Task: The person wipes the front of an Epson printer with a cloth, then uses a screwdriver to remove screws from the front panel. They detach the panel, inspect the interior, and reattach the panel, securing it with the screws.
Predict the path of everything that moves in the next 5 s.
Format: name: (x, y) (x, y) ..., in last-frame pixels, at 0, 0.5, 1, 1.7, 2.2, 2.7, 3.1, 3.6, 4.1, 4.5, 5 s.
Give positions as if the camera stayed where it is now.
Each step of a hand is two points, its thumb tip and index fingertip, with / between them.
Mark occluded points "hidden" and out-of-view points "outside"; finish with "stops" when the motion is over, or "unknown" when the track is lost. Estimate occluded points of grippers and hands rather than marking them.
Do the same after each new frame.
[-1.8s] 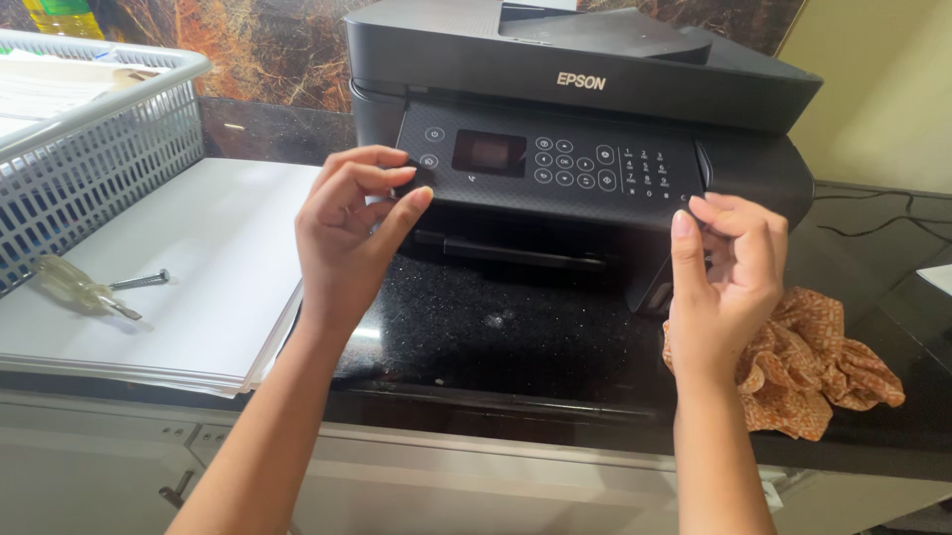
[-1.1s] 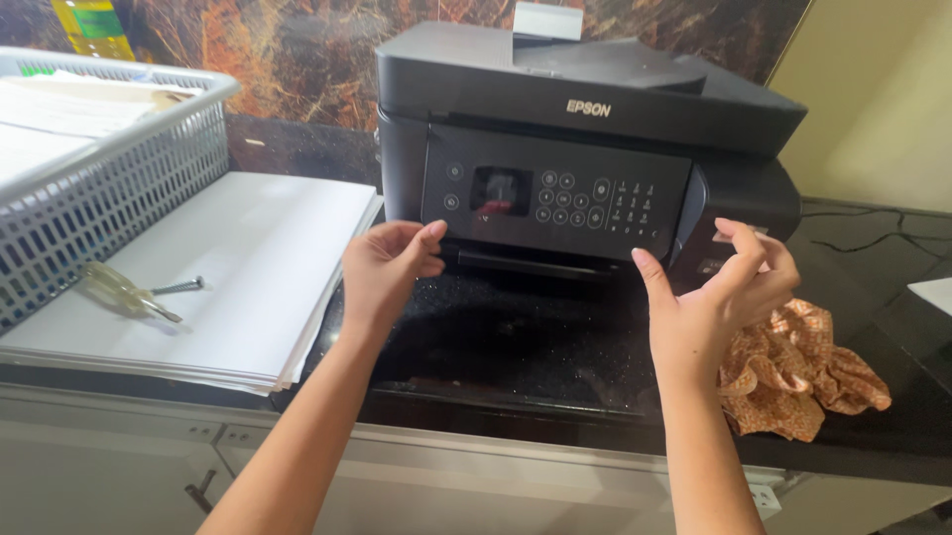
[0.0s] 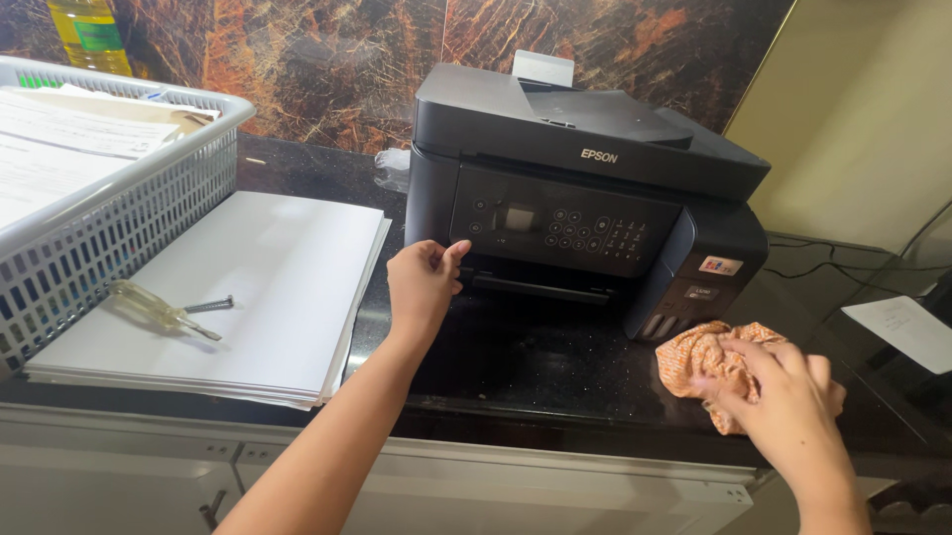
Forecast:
orange patterned cloth: (729, 369) (732, 368) (597, 376) (618, 391) (541, 328) (496, 334) (489, 336) (482, 329) (519, 336) (538, 353) (551, 355)
left hand: (469, 241)/(454, 270) (403, 182)/(403, 194) (413, 190)/(407, 191) (426, 191)/(410, 184) (423, 195)/(404, 172) (423, 193)/(401, 171) (423, 192)/(401, 171) (425, 193)/(402, 171) stops
right hand: (697, 386)/(727, 349) (761, 320)/(775, 330) (630, 356)/(656, 313) (703, 374)/(713, 365) (583, 186)/(579, 184) (484, 189)/(481, 160) (494, 183)/(492, 154) (485, 173)/(473, 149) (585, 190)/(584, 164) (595, 216)/(597, 206) (603, 245)/(609, 218)

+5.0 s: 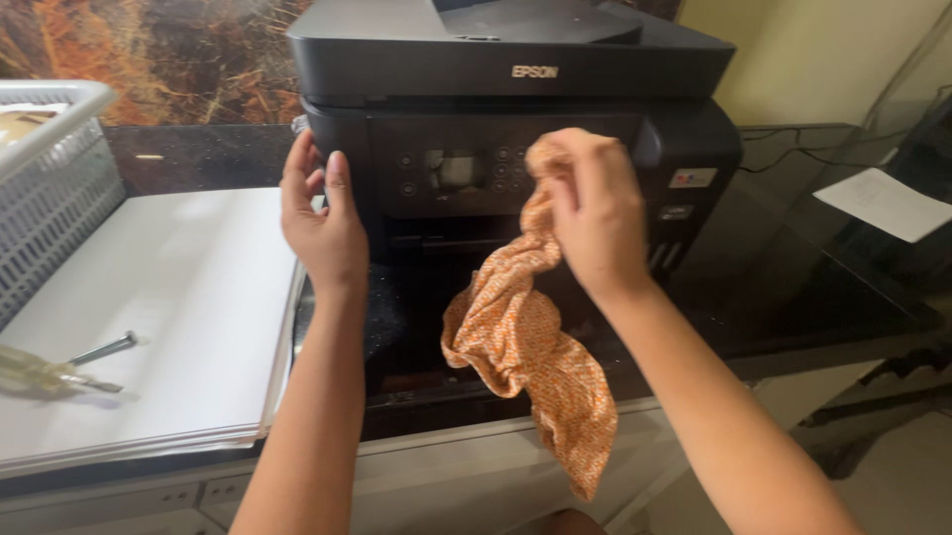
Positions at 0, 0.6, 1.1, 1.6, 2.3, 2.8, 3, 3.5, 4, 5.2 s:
orange patterned cloth: (521, 327) (618, 316) (622, 315) (631, 328) (630, 357) (632, 362) (641, 352) (630, 364) (771, 289) (698, 287)
left hand: (338, 158)/(310, 133) (340, 157)/(314, 132) (340, 159)/(311, 131) (344, 156)/(317, 130) (340, 158)/(314, 134) (342, 158)/(309, 132) (345, 156)/(311, 130) (454, 197)/(437, 176) (432, 197)/(421, 178) (423, 201)/(404, 175)
right hand: (560, 181)/(561, 147) (681, 116)/(726, 64) (675, 133)/(699, 94) (735, 183)/(747, 163) (658, 252)/(647, 243) (642, 228)/(624, 217) (668, 197)/(652, 186) (654, 218)/(638, 204) (805, 136)/(820, 118) (694, 183)/(711, 164)

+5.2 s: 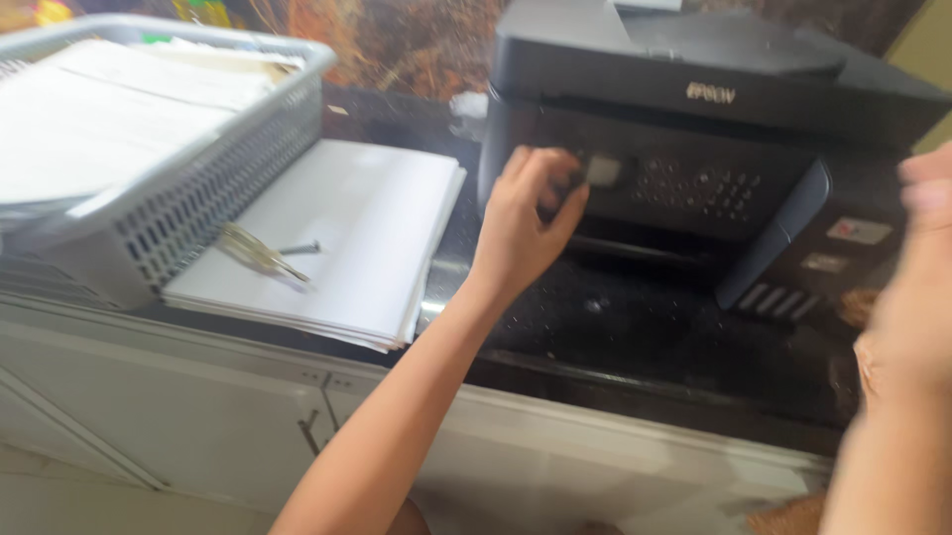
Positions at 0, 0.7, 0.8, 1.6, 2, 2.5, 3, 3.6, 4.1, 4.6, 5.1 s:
black printer control panel: (662, 181) (662, 181) (662, 181) (662, 181) (662, 181) (682, 178) (685, 176) (686, 178) (688, 178) (692, 170) (693, 168)
orange patterned cloth: (864, 349) hidden hidden outside stops
clear-handled screwdriver: (260, 253) (307, 264) (312, 264) (652, 297) (767, 309) (767, 270) (783, 278) (788, 301) (808, 310) (819, 330) (818, 314)
left hand: (583, 190)/(573, 165) (262, 263)/(288, 254) (275, 258)/(285, 262) (662, 318)/(669, 285) (610, 210)/(593, 228) (579, 205)/(551, 205) (572, 218)/(574, 215) (566, 227)/(567, 211) (567, 232)/(579, 214) (569, 222)/(583, 216) (600, 206)/(585, 214)
right hand: (895, 225)/(926, 207) (300, 254)/(277, 243) (309, 267)/(286, 252) (640, 329)/(643, 286) (723, 277)/(703, 273) (720, 245)/(706, 236) (733, 249)/(725, 235) (734, 272)/(733, 253) (751, 270)/(749, 254) (777, 267)/(778, 255) (793, 251)/(792, 256)

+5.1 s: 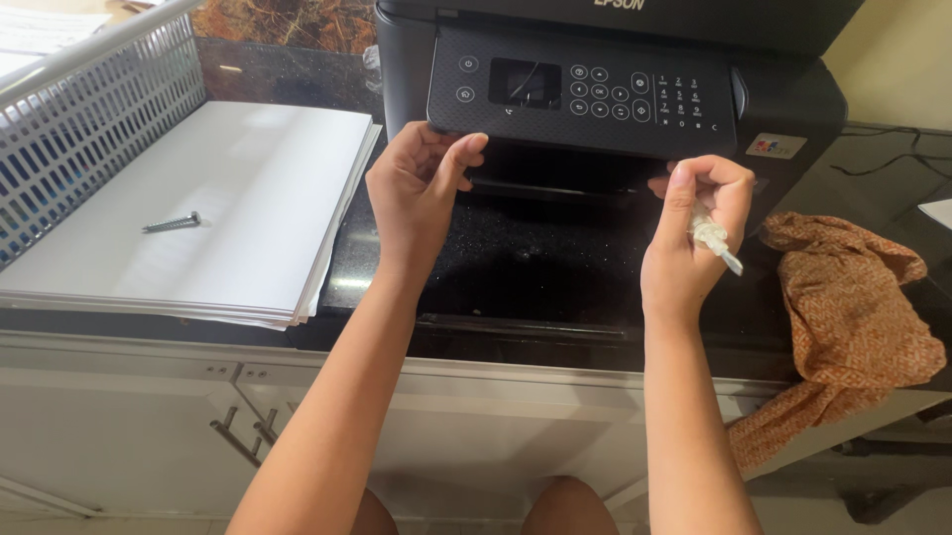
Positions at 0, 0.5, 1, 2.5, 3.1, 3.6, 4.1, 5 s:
black printer control panel: (582, 89) (586, 83) (597, 63) (618, 59) stops
clear-handled screwdriver: (711, 238) (727, 230) (774, 181) (729, 177) (725, 177) (734, 181) (743, 177) (784, 175)
left hand: (480, 136)/(467, 148) (477, 113)/(466, 128) (482, 61)/(464, 96) (650, 143)/(643, 136) (647, 139)/(654, 111) (655, 141)/(655, 132) (656, 146)/(660, 135) (697, 136)/(718, 109)
right hand: (682, 170)/(681, 177) (701, 154)/(695, 162) (737, 102)/(734, 106) (723, 182)/(749, 166) (717, 187)/(747, 183) (721, 189)/(758, 187) (731, 176)/(762, 177) (773, 168)/(798, 161)

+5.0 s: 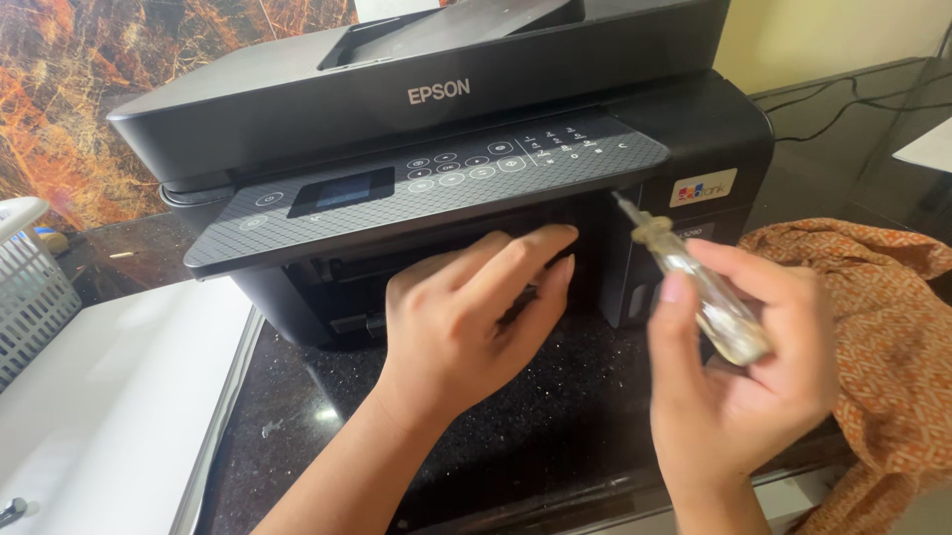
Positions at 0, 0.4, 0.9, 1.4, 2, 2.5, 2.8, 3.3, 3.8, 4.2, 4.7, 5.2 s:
clear-handled screwdriver: (693, 282) (687, 287) (670, 250) (646, 242) (634, 241) (625, 244) (626, 244) (618, 248) (614, 243) (598, 242) (599, 242) (595, 260)
left hand: (558, 261)/(565, 228) (535, 228)/(526, 153) (523, 226)/(522, 166) (523, 228)/(522, 184) (514, 237)/(519, 187) (510, 239)/(512, 191) stops
right hand: (675, 274)/(703, 260) (678, 277)/(702, 276) (650, 248)/(669, 227) (629, 226)/(651, 221) (613, 234)/(646, 229) (611, 248)/(640, 248) (612, 245)/(641, 247) (604, 245)/(630, 244) (606, 256)/(618, 233) (592, 253)/(597, 221) (597, 251)/(602, 224) (574, 263)/(605, 224)

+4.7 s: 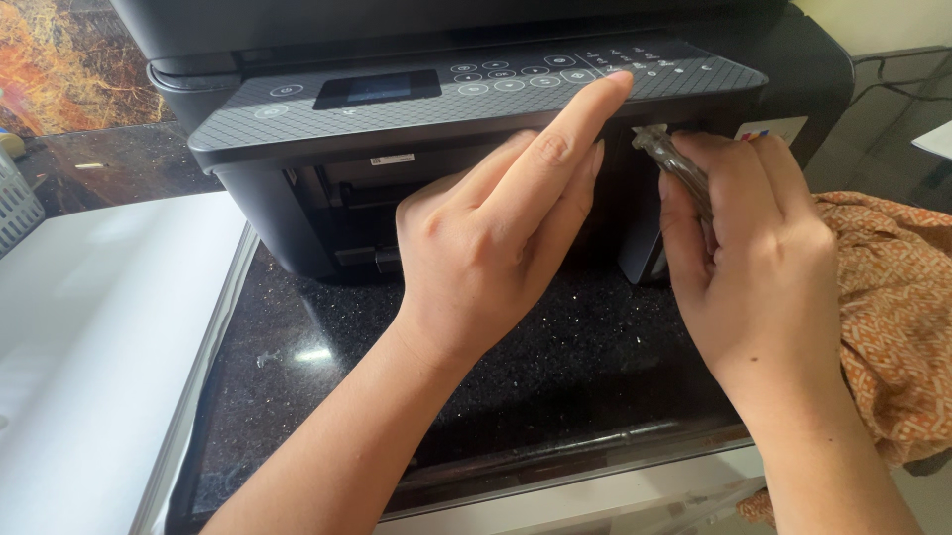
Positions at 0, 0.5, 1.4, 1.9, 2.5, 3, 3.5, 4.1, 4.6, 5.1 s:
clear-handled screwdriver: (677, 166) (664, 189) (702, 182) (688, 176) (681, 171) (676, 168) (702, 207) (719, 303) (633, 266) (630, 266)
left hand: (584, 152)/(605, 84) (583, 151)/(603, 82) (580, 157)/(604, 86) (579, 158)/(602, 87) (576, 158)/(602, 90) (577, 158)/(604, 88) (576, 162)/(605, 85) (662, 246)/(701, 194) (650, 229)/(659, 190) (647, 242)/(642, 202)
right hand: (672, 177)/(685, 145) (640, 192)/(682, 148) (676, 169)/(700, 148) (666, 165)/(679, 151) (664, 163)/(671, 145) (654, 164)/(676, 154) (690, 212)/(705, 183) (721, 345)/(719, 293) (684, 268)/(617, 233) (632, 304)/(619, 253)

